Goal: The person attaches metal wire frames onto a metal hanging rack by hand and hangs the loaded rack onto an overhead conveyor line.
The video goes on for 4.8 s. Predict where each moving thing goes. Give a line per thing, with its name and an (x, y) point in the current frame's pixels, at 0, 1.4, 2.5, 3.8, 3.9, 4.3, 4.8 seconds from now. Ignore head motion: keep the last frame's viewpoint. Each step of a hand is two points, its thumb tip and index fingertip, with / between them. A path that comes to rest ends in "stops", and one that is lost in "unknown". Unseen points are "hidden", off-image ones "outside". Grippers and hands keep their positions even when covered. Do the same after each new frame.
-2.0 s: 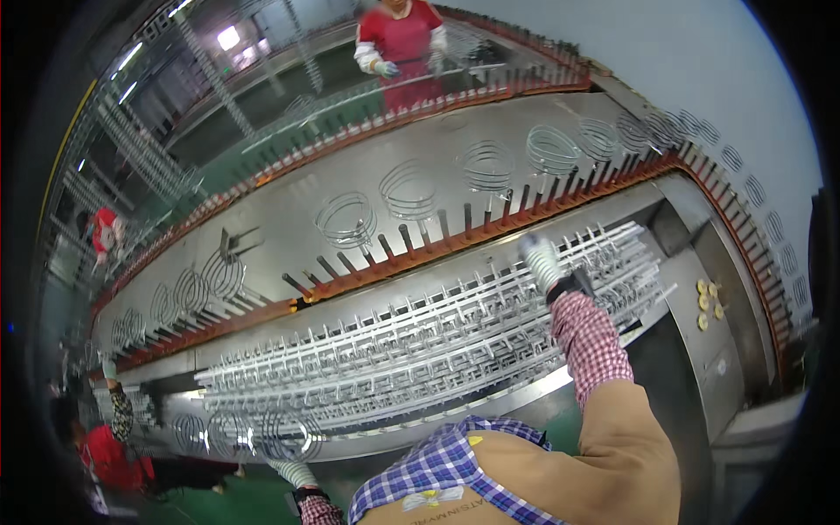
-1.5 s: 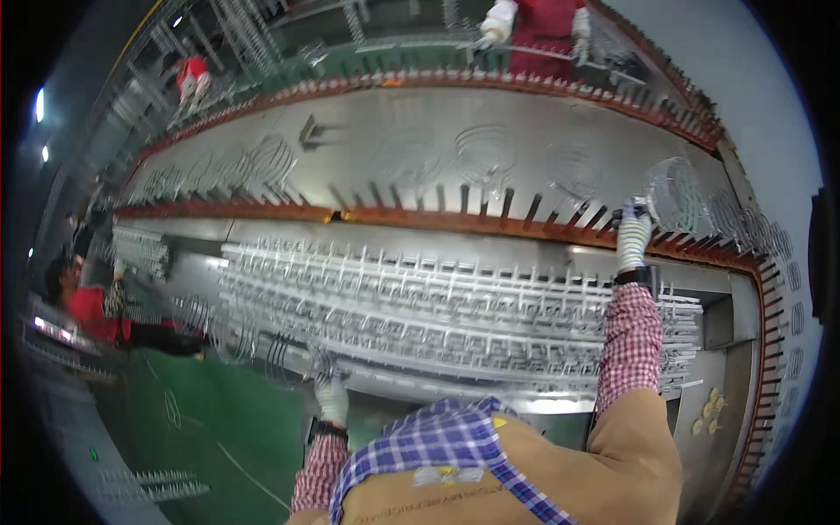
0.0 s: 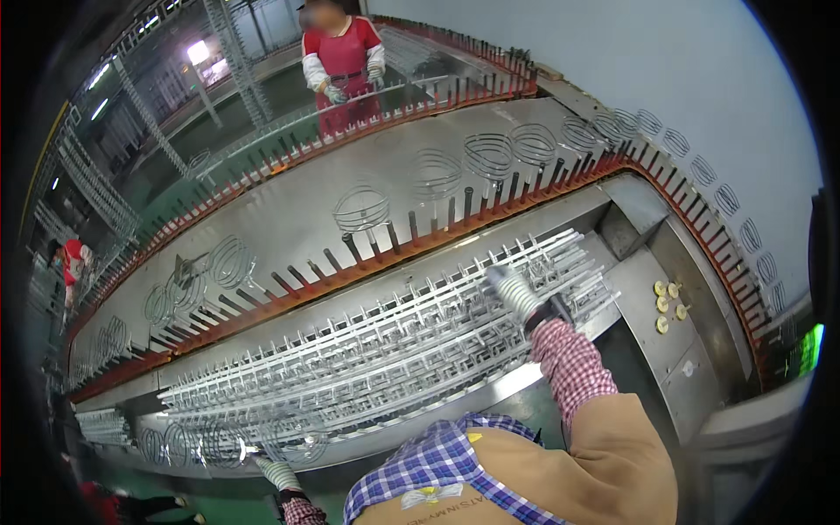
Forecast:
long metal hanging rack: (348, 436) (356, 425) (383, 454) (345, 419) (344, 417) (313, 425) (339, 439)
round wire frame: (151, 446) (151, 445) (192, 459) (133, 406) (134, 402) (149, 404) hidden
round wire frame: (178, 445) (182, 439) (226, 459) (157, 408) (158, 404) (194, 405) (210, 395)
round wire frame: (223, 442) (228, 430) (271, 456) (195, 406) (195, 403) (236, 404) (256, 405)
round wire frame: (291, 437) (304, 415) (347, 445) (260, 404) (259, 402) (312, 403) (340, 404)
round wire frame: (488, 156) (415, 372) hidden (340, 387) (339, 385) (391, 385) (401, 404)
round wire frame: hidden hidden (574, 142) (450, 351) (451, 350) hidden hidden
round wire frame: hidden hidden hidden hidden hidden (623, 143) (647, 146)
left hand: (267, 453)/(252, 452) (339, 431)/(331, 427) (331, 449)/(313, 442) (379, 413)/(373, 396) (379, 408)/(373, 396) (343, 409)/(333, 401) (385, 421)/(364, 417)
right hand: (485, 270)/(487, 268) (417, 402)/(412, 394) (569, 182)/(571, 179) (461, 385)/(459, 377) (463, 387)/(458, 376) (579, 272)/(574, 268) (620, 181)/(622, 179)

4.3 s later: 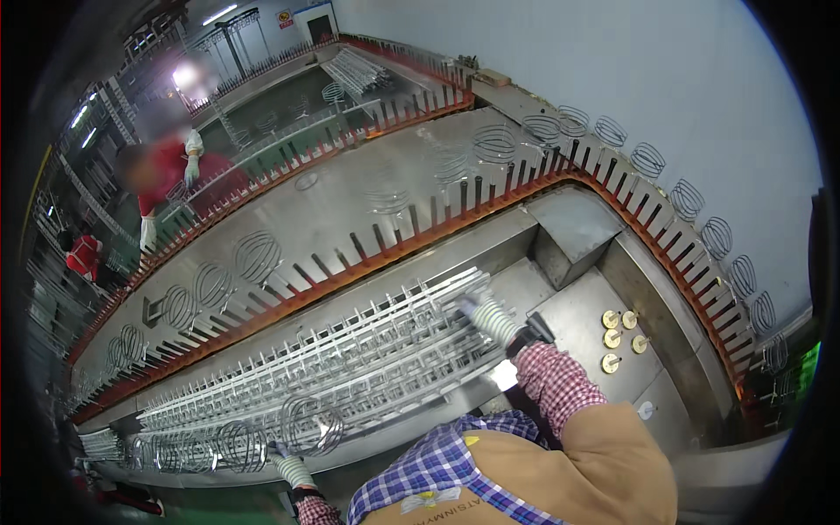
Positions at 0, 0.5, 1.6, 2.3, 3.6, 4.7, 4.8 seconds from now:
long metal hanging rack: (256, 462) (265, 473) (233, 435) (233, 428) hidden hidden hidden
round wire frame: (134, 453) hidden (114, 395) (127, 455) hidden hidden hidden
round wire frame: (164, 451) (165, 443) (132, 400) (139, 449) hidden hidden hidden
round wire frame: (194, 449) (197, 448) (158, 404) (156, 435) hidden hidden hidden
round wire frame: (240, 445) (241, 453) (199, 407) (202, 416) hidden hidden hidden
round wire frame: (311, 425) (305, 447) (260, 408) (276, 379) hidden hidden hidden
round wire frame: hidden hidden (346, 392) (359, 335) hidden hidden hidden
round wire frame: (495, 144) (528, 139) (429, 368) hidden hidden hidden hidden
left hand: (276, 447)/(272, 441) (304, 457)/(286, 454) (268, 440)/(272, 434) (206, 426)/(221, 419) outside outside outside/(220, 523)
right hand: (459, 304)/(460, 297) (522, 180)/(528, 176) (443, 408)/(444, 403) (465, 317)/(450, 310) unknown

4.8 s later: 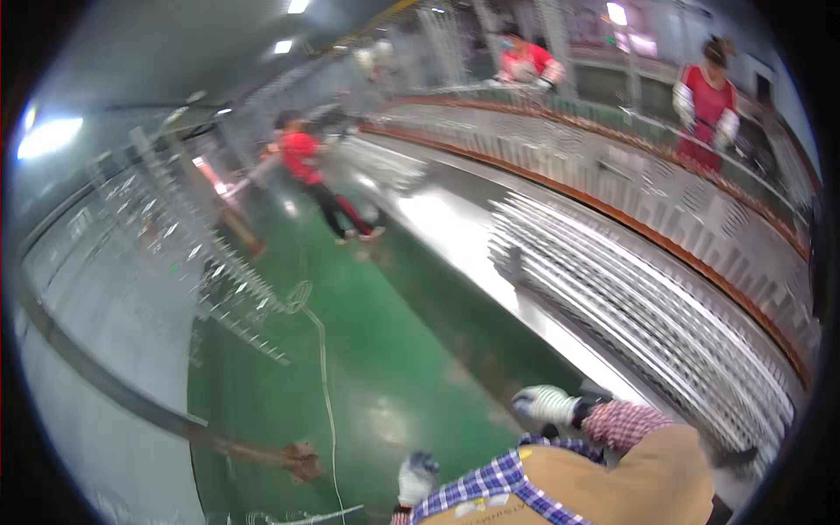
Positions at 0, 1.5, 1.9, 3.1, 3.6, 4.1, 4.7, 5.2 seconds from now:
long metal hanging rack: hidden (536, 259) (607, 319) (581, 287) (604, 359) (559, 316) (553, 286) (550, 280)
round wire frame: hidden hidden hidden hidden hidden (749, 253) (622, 219) (541, 228)
left hand: (409, 454)/(419, 454) (450, 181)/(454, 181) (433, 216)/(442, 217) (463, 217)/(466, 223) (472, 234)/(478, 244) (488, 252)/(480, 244) (493, 236)/(492, 239) (500, 231)/(499, 235)
right hand: (520, 406)/(518, 400) (679, 353)/(673, 340) (660, 346)/(646, 324) (657, 286)/(652, 292) (710, 273)/(713, 277) (729, 261)/(727, 267) (594, 230)/(596, 234) (515, 242)/(523, 241)

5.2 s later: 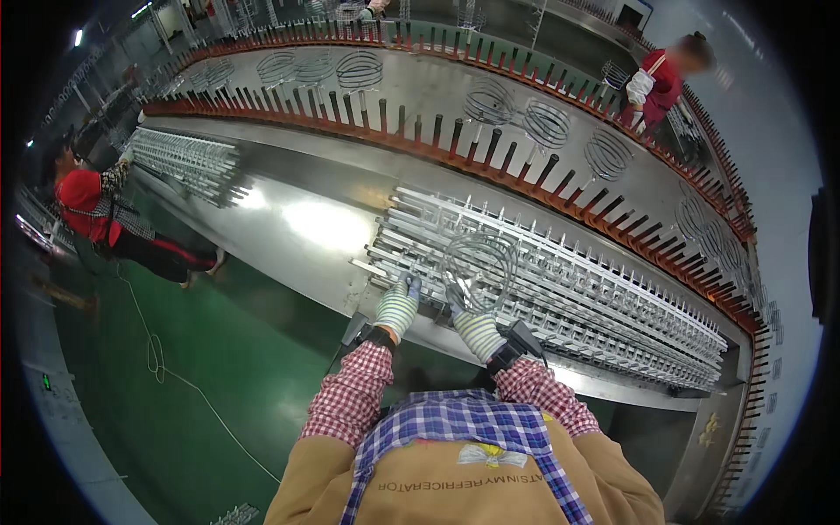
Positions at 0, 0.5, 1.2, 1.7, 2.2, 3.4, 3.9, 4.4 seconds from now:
long metal hanging rack: (512, 335) (537, 348) (562, 368) (558, 354) (547, 344) (555, 381) (563, 356) (565, 354)
round wire frame: (479, 269) (397, 281) (361, 293) (410, 290) (433, 261) (387, 256) (433, 258) (427, 242)
round wire frame: hidden hidden (705, 253) (714, 250) (564, 304) (433, 300) (481, 298) (503, 283)
round wire frame: hidden hidden hidden hidden hidden (723, 267) (734, 264) (619, 318)
left hand: (414, 282)/(405, 277) (387, 297)/(383, 283) (389, 302)/(375, 288) (442, 299)/(431, 287) (442, 296)/(431, 291) (427, 309)/(411, 295) (507, 322)/(488, 312) (512, 319)/(501, 310)
right hand: (451, 299)/(456, 290) (443, 323)/(439, 314) (686, 264)/(685, 264) (685, 245)/(677, 253) (527, 325)/(530, 314) (692, 283)/(689, 284) (709, 255)/(706, 258) (589, 342)/(587, 346)

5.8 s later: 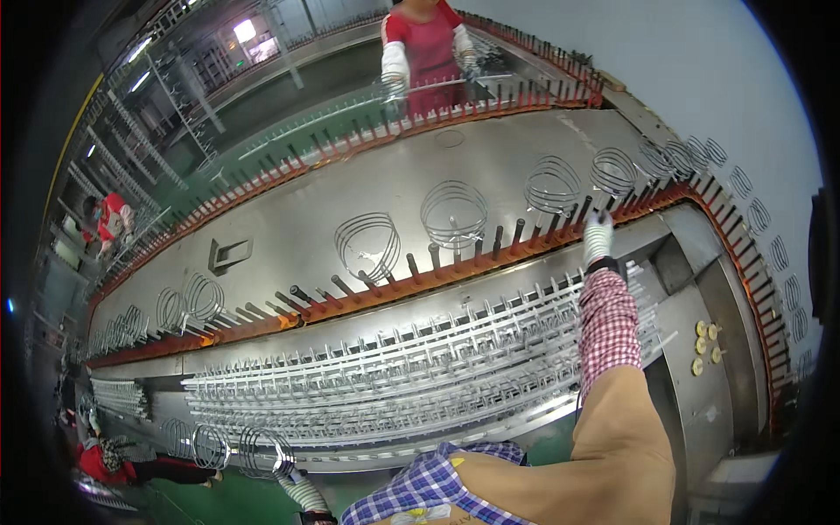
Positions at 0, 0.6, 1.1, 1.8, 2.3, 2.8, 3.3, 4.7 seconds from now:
long metal hanging rack: (413, 453) (395, 460) (350, 449) (398, 423) (424, 434) (425, 442) (426, 435) (370, 469)
round wire frame: (177, 440) (200, 438) (176, 434) (163, 421) (169, 419) (201, 430) (173, 432) (164, 465)
round wire frame: (210, 446) (235, 440) (214, 435) (199, 418) (199, 421) (235, 437) (201, 433) (191, 461)
round wire frame: (265, 453) (283, 442) (280, 425) (250, 418) (250, 426) (282, 439) (248, 436) (241, 460)
round wire frame: (613, 172) (610, 189) (379, 403) (333, 399) (301, 424) (307, 442) (303, 429) (320, 439)
round wire frame: hidden hidden hidden hidden (611, 164) (632, 161) (589, 212) (430, 447)
left hand: (288, 467)/(280, 463) (309, 463)/(306, 459) (312, 453)/(309, 448) (291, 429)/(284, 426) (309, 464)/(302, 457) (342, 445)/(335, 442) (348, 441)/(344, 435) (419, 502)/(390, 493)
right hand: (590, 212)/(597, 207) (559, 217)/(558, 223) (392, 459)/(383, 445) (422, 404)/(422, 392) (603, 229)/(600, 230) (611, 185)/(609, 190) (558, 253)/(559, 261) (428, 473)/(430, 467)

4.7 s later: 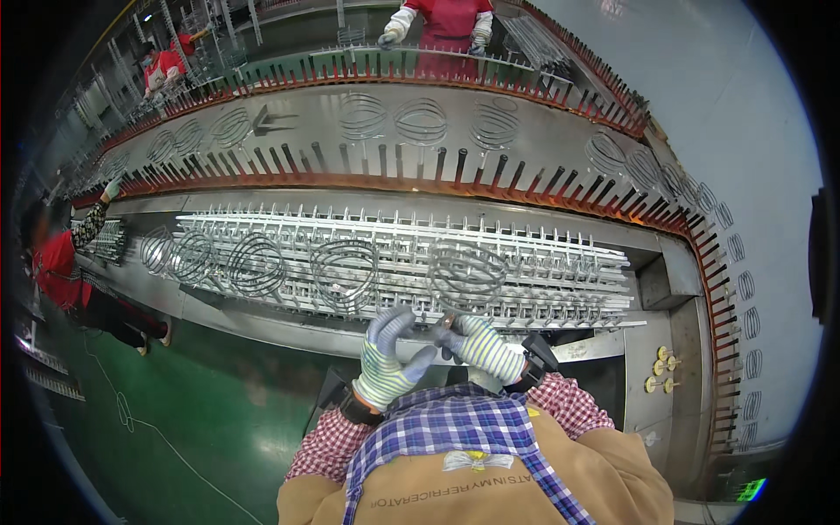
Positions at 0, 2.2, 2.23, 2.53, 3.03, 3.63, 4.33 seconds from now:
long metal hanging rack: (381, 322) (451, 347) (448, 347) (412, 342) (416, 340) (400, 347) (371, 354)
round wire frame: (159, 251) (211, 255) (204, 258) (166, 272) (158, 280) (207, 282) hidden
round wire frame: (193, 257) (248, 267) (239, 270) (191, 276) (186, 286) (244, 291) hidden
round wire frame: (256, 266) (282, 279) (279, 282) (236, 282) (238, 287) (293, 299) (250, 270)
round wire frame: (345, 273) (328, 294) (330, 297) (301, 290) (310, 292) (363, 313) (291, 289)
round wire frame: (467, 274) (413, 312) (414, 313) (403, 303) (417, 306) (456, 325) (351, 310)
round wire frame: hidden (635, 162) (635, 167) (571, 286) (533, 311) (477, 325) (426, 336)
left hand: (432, 350)/(414, 321) (430, 344)/(416, 335) (432, 340)/(418, 331) (422, 336)/(411, 326) (430, 338)/(418, 325) (403, 332)/(392, 335) (374, 344)/(365, 336)
right hand: (440, 334)/(439, 335) (603, 183)/(599, 193) (603, 188)/(599, 197) (530, 320)/(530, 321) (510, 346)/(518, 323) (605, 300)/(593, 300) (671, 205)/(665, 212)

